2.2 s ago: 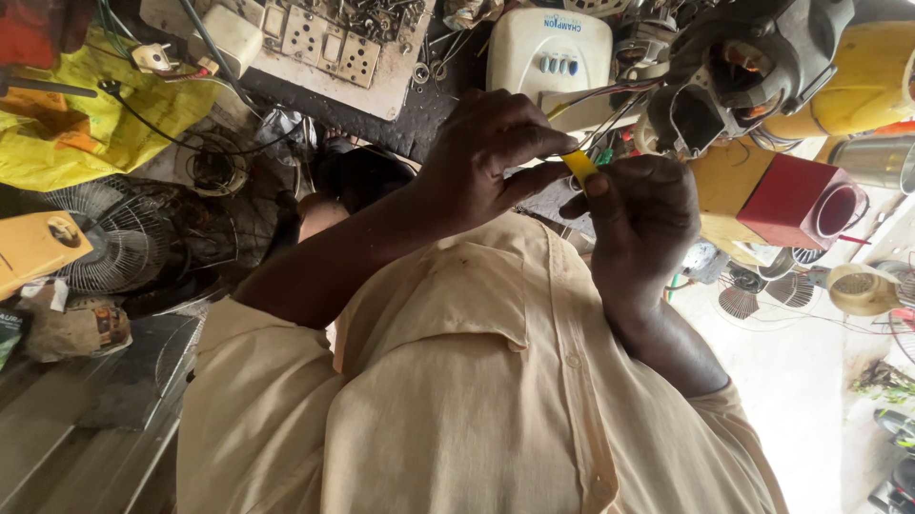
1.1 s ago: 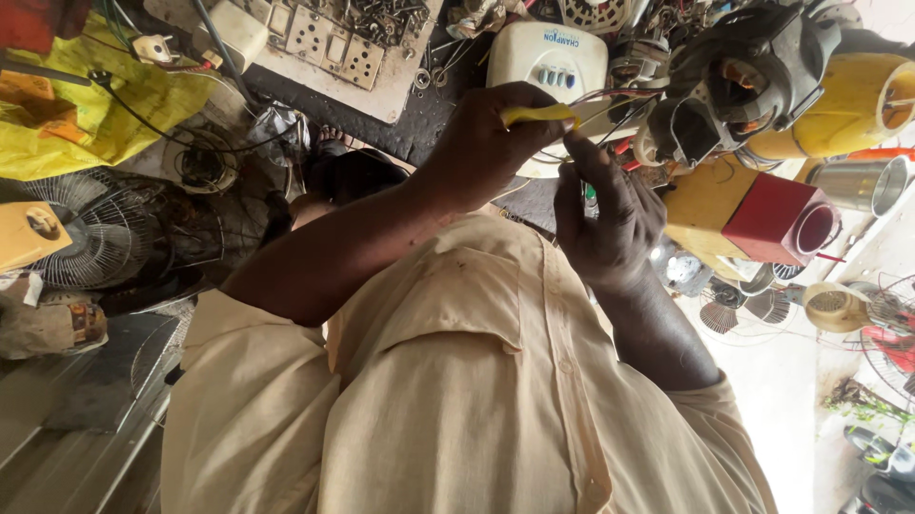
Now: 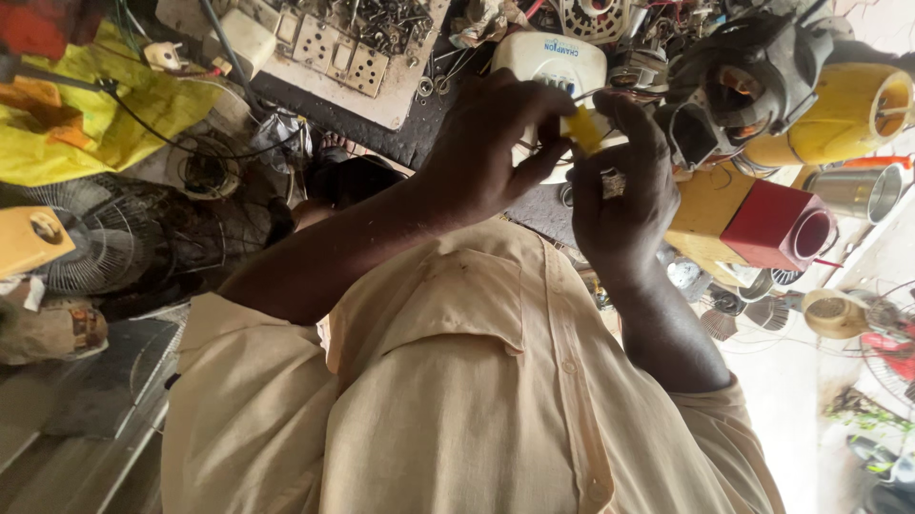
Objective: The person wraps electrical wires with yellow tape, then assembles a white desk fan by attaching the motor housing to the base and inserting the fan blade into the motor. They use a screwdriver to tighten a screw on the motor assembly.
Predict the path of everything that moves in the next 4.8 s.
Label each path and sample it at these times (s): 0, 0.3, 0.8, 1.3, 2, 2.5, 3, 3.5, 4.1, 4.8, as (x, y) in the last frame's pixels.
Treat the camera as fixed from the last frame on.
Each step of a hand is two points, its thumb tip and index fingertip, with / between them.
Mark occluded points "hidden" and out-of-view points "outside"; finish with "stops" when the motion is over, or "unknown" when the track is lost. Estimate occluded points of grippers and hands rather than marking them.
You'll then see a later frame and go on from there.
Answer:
yellow tape strip: (582, 130) (552, 135) (536, 123) (558, 94) (560, 109) (562, 121) (559, 130) (543, 136) (543, 138) (589, 141)
fan motor lead wires: (589, 103) (591, 89) (602, 94) (606, 85) (570, 91) (562, 93) (568, 93) (551, 96) stops
left hand: (561, 146)/(563, 124) (538, 136)/(540, 92) (560, 121)/(546, 75) (556, 95)/(561, 29) (567, 139)/(557, 97) (554, 132)/(551, 117) (542, 130)/(542, 122) (528, 127)/(540, 125) (524, 121)/(543, 116) (536, 145)/(537, 130)
right hand: (588, 149)/(617, 111) (565, 160)/(617, 103) (562, 163)/(606, 122) (591, 147)/(591, 123) (574, 133)/(584, 120) (585, 137)/(580, 111) (571, 148)/(588, 111) (550, 111)/(584, 91) (554, 106)/(581, 106) (585, 121)/(575, 108)

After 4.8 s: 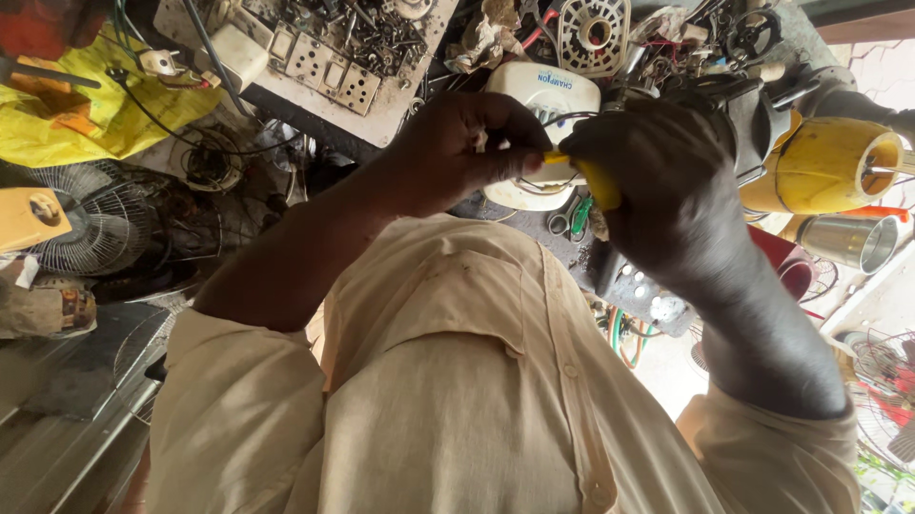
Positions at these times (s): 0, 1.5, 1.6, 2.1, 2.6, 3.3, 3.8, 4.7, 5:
yellow tape strip: (589, 174) (533, 150) (532, 147) (516, 151) (532, 177) (535, 105) (505, 98) (516, 170) (530, 174)
fan motor lead wires: (563, 128) (529, 125) (529, 123) (527, 125) (515, 126) (513, 107) (519, 105) (513, 135) (508, 130)
left hand: (538, 171)/(540, 157) (520, 163)/(519, 155) (516, 156)/(518, 149) (508, 150)/(506, 141) (508, 161)/(514, 145) (521, 145)/(509, 134) (507, 142)/(513, 98) (504, 160)/(516, 152) (504, 156)/(513, 151)
right hand: (587, 156)/(579, 143) (555, 140)/(522, 75) (546, 142)/(520, 82) (540, 171)/(539, 126) (524, 162)/(513, 150) (536, 106)/(541, 77) (526, 87)/(516, 52) (523, 164)/(516, 134) (523, 156)/(521, 146)

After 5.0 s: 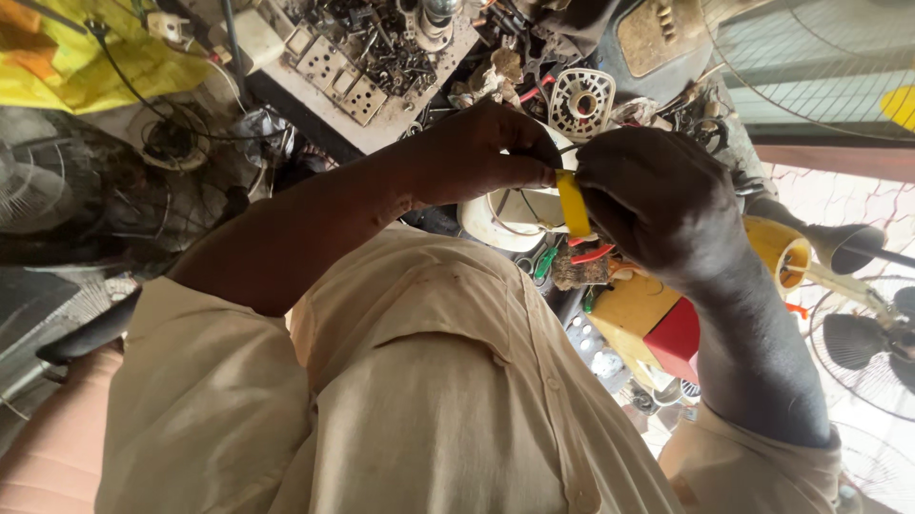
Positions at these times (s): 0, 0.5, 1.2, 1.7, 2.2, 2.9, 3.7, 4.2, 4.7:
yellow tape strip: (572, 201) (591, 188) (575, 150) (573, 203) (555, 227) (585, 205) (585, 162) (569, 220) (582, 223)
fan motor lead wires: (566, 157) (572, 167) (584, 161) (573, 191) (572, 195) (585, 184) (594, 175) (586, 191) (577, 187)
left hand: (547, 180)/(553, 179) (569, 201)/(559, 189) (571, 187)/(582, 170) (566, 209)/(566, 205) (562, 206)/(557, 210) (566, 222)/(559, 208) (567, 198)/(589, 180) (574, 204)/(569, 193) (552, 211)/(561, 206)
right hand: (579, 182)/(586, 172) (614, 178)/(602, 165) (597, 159)/(604, 142) (578, 205)/(585, 197) (573, 210)/(581, 197) (609, 207)/(606, 188) (598, 177)/(614, 158) (595, 205)/(588, 180) (585, 207)/(574, 203)

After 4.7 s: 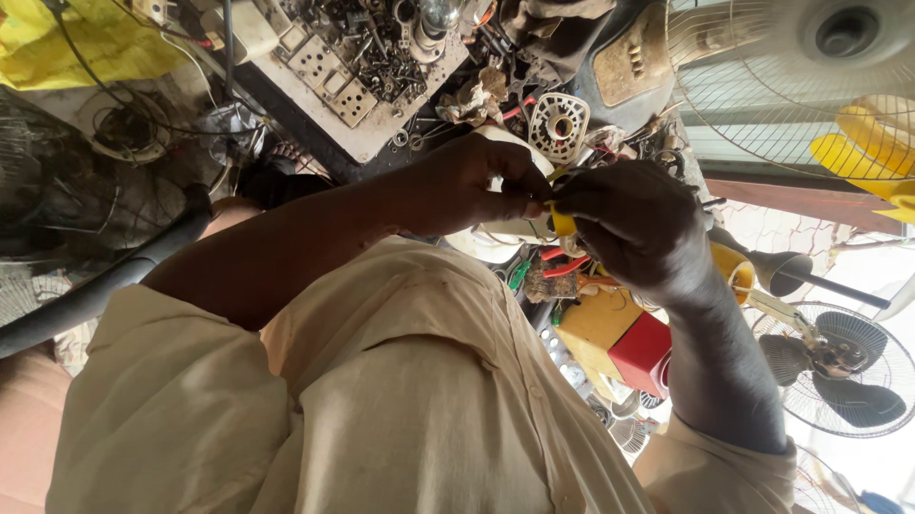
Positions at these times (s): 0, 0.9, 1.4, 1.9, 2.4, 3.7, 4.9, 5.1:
yellow tape strip: (562, 220) (554, 166) (548, 208) (554, 205) (562, 183) (548, 211) (550, 167) (551, 157)
fan motor lead wires: (558, 186) (562, 171) (560, 186) (555, 184) (560, 169) (549, 181) (556, 169) (554, 163)
left hand: (532, 210)/(540, 205) (542, 194)/(559, 179) (553, 201)/(549, 193) (538, 197)/(544, 189) (545, 208)/(541, 193) (534, 207)/(540, 201) (530, 209)/(558, 188) (538, 205)/(554, 181)
right hand: (566, 203)/(558, 199) (569, 179)/(568, 183) (576, 200)/(573, 185) (561, 201)/(564, 196) (567, 194)/(582, 166) (551, 205)/(548, 186) (555, 187)/(557, 190) (558, 174)/(560, 172)

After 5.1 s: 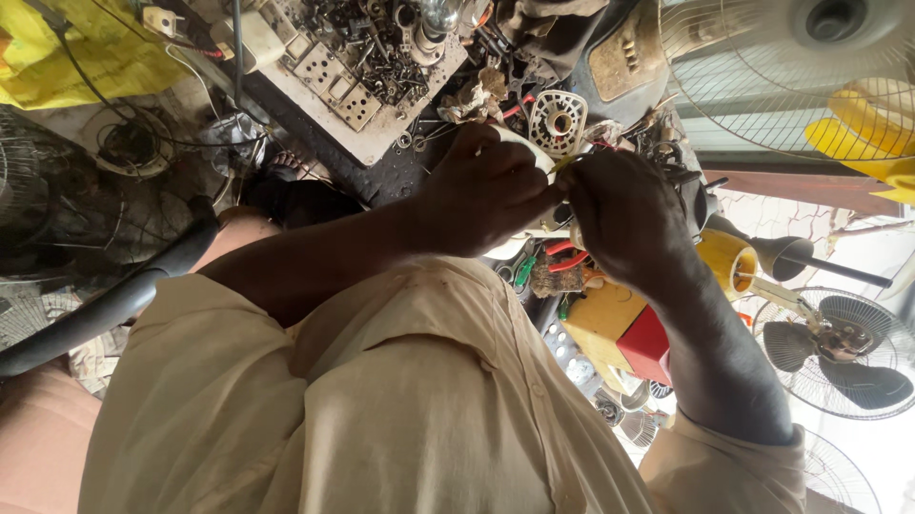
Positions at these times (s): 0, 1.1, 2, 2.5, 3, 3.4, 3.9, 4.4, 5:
yellow tape strip: (562, 166) hidden (549, 175) hidden hidden hidden (555, 198) (439, 166) hidden
white desk fan with exposed motor: (529, 157) (529, 157) (529, 157) (529, 157) (529, 157) (529, 157) (529, 157) (533, 208) (524, 208)
fan motor lead wires: (565, 171) (568, 182) (567, 171) (570, 176) (585, 171) (597, 183) (567, 196) (449, 169) (435, 209)
left hand: (549, 213)/(565, 189) (555, 223)/(549, 213) (544, 157)/(548, 180) (551, 190)/(545, 189) (558, 184)/(547, 191) (567, 196)/(560, 196) (577, 170)/(578, 178) (483, 188)/(474, 176) (508, 256)/(527, 202)
right hand: (569, 182)/(571, 180) (567, 217)/(578, 202) (560, 215)/(568, 203) (559, 214)/(566, 202) (589, 254)/(597, 241) (549, 240)/(559, 224) (548, 265)/(570, 240) (540, 329)/(548, 324) (528, 279)/(541, 272)

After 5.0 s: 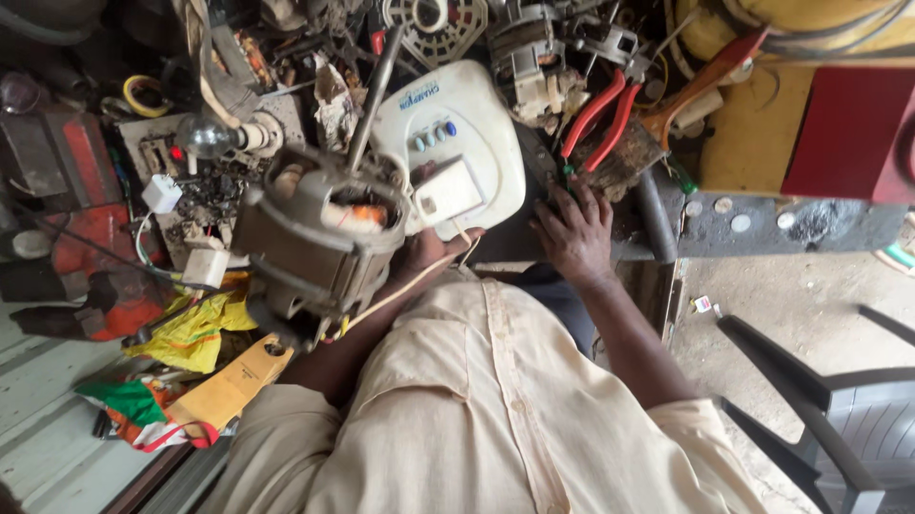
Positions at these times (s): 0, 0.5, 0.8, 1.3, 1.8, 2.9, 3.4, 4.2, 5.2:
white desk fan with exposed motor: (422, 200) (434, 190) (419, 240) (387, 365) (389, 381) (355, 321) (363, 310) (391, 327) (379, 348)
short yellow wire piece: hidden hidden hidden (454, 162) (454, 162) (454, 162) (454, 162) (583, 230) (555, 178)
left hand: (480, 235)/(431, 177) (485, 200)/(430, 149) (462, 220)/(432, 198) (411, 351)/(394, 325) (403, 374)/(419, 335) (316, 339)/(315, 280) (319, 322)/(329, 271) (382, 267)/(380, 231) (419, 265)/(378, 221)
right hand: (535, 221)/(539, 200) (550, 215)/(555, 197) (536, 231)/(540, 216) (541, 266)/(556, 253) (503, 343)/(502, 302) (474, 191)/(473, 177) (479, 178)/(482, 173) (540, 246)/(538, 249) (518, 218)/(521, 203)

